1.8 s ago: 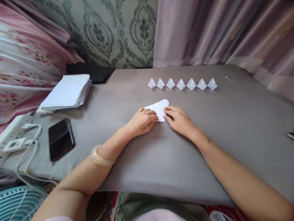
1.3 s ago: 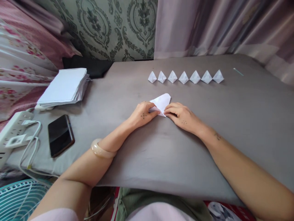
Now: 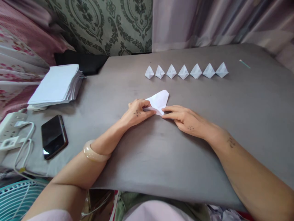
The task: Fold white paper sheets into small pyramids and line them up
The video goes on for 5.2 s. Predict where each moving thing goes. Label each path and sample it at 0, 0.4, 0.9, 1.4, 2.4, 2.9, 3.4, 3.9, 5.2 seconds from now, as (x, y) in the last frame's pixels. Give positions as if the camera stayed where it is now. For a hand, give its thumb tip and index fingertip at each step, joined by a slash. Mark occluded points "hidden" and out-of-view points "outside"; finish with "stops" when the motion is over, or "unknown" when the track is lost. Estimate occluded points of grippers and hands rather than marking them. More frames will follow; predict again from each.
left hand: (156, 111)/(149, 113) (156, 105)/(148, 111) (155, 108)/(148, 109) (154, 107)/(146, 109) (153, 106)/(147, 107) (154, 106)/(157, 104) (153, 105)/(156, 102) (140, 102)/(141, 97) (138, 101)/(141, 102)
right hand: (175, 118)/(161, 119) (175, 117)/(161, 118) (175, 117)/(161, 119) (174, 116)/(162, 118) (172, 116)/(162, 118) (166, 110)/(160, 111) (161, 112)/(159, 115) stops

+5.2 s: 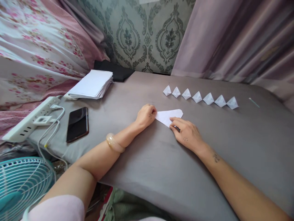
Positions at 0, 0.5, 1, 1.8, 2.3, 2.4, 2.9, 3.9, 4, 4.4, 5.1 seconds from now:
left hand: (154, 112)/(156, 113) (160, 108)/(160, 111) (158, 114)/(159, 114) (161, 116)/(162, 114) (160, 115)/(160, 116) (160, 115)/(160, 116) (155, 114)/(160, 118) (166, 114)/(159, 118) (165, 114)/(160, 117) (161, 114)/(158, 110) (160, 114)/(159, 113)
right hand: (173, 127)/(171, 129) (169, 125)/(169, 127) (169, 123)/(174, 107) (179, 119)/(179, 115) (181, 119)/(177, 118) (182, 119)/(177, 118) (184, 120)/(178, 120) (171, 122)/(172, 115) (168, 123)/(170, 115) (176, 126)/(181, 121) (183, 120)/(186, 117)

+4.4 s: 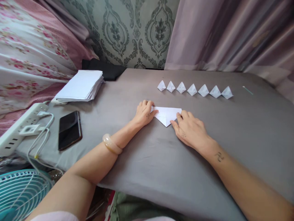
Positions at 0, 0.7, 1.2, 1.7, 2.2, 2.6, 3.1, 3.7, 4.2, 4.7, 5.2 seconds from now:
partly folded white paper sheet: (166, 115) (167, 115) (169, 113) (172, 112) (173, 109) (169, 114) stops
left hand: (156, 111)/(153, 107) (156, 111)/(154, 110) (160, 111)/(160, 107) (161, 112)/(160, 112) (161, 109)/(160, 107) (155, 114)/(160, 114) (156, 114)/(153, 115) (156, 113)/(150, 116) (155, 112)/(148, 116) (153, 111)/(149, 116) (153, 112)/(156, 107)
right hand: (172, 121)/(177, 116) (179, 115)/(182, 111) (183, 113)/(182, 112) (184, 113)/(188, 113) (186, 112)/(186, 110) (186, 118)/(178, 118) (184, 117)/(184, 120) (183, 116)/(186, 120) (182, 117)/(185, 120) (181, 116)/(184, 120) (183, 117)/(187, 121)

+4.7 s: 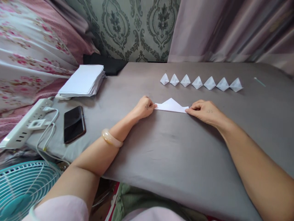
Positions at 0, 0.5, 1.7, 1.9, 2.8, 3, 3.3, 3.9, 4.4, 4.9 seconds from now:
partly folded white paper sheet: (171, 106) (171, 106) (171, 106) (171, 106) (187, 102) (201, 114) (206, 116) (212, 122) (208, 132) (193, 129)
left hand: (156, 106)/(152, 110) (155, 106)/(159, 102) (155, 116)/(160, 114) (157, 114)/(160, 114) (170, 105)/(169, 109) (184, 117)/(180, 121) (193, 129)/(183, 127) (192, 138)/(186, 139) (204, 112)/(199, 109) (192, 105)/(190, 107)
right hand: (186, 110)/(189, 114) (188, 111)/(192, 115) (173, 119)/(172, 111) (177, 118)/(178, 112) (204, 104)/(197, 98) (208, 108)/(194, 103) (202, 111)/(198, 106) (227, 105)/(221, 100) (210, 111)/(212, 102) (199, 114)/(203, 110)

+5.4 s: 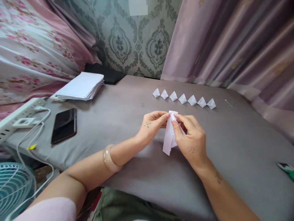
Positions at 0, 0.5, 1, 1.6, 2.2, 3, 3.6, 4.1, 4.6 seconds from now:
partly folded white paper sheet: (170, 133) (169, 131) (169, 132) (165, 124) (160, 121) (160, 121) (156, 120) (161, 124) (158, 121)
left hand: (172, 114)/(172, 116) (172, 115)/(173, 111) (172, 115)/(173, 111) (166, 108)/(167, 106) (162, 105)/(162, 103) (162, 105)/(163, 103) (158, 100)/(159, 100) (159, 101)/(160, 103) (158, 102)/(158, 104)
right hand: (176, 122)/(173, 115) (175, 121)/(170, 111) (175, 118)/(169, 112) (165, 106)/(164, 107) (162, 104)/(161, 104) (164, 107)/(160, 110) (159, 109)/(165, 119) (158, 107)/(156, 104) (156, 108)/(157, 101)

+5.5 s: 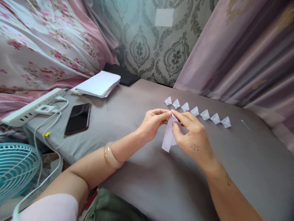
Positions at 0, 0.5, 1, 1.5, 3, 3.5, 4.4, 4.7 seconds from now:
partly folded white paper sheet: (170, 133) (167, 135) (171, 132) (172, 135) (166, 127) (184, 120) (170, 129) (167, 129)
left hand: (174, 113)/(173, 115) (175, 114)/(175, 114) (176, 115)/(174, 115) (178, 115)/(173, 118) (160, 117)/(159, 116) (172, 126)/(169, 127) (173, 114)/(172, 117) (172, 113)/(172, 117)
right hand: (177, 123)/(171, 110) (178, 129)/(171, 113) (178, 116)/(173, 116) (175, 118)/(172, 118) (167, 129)/(165, 122) (183, 116)/(182, 118) (173, 121)/(176, 117) (171, 122)/(173, 114)

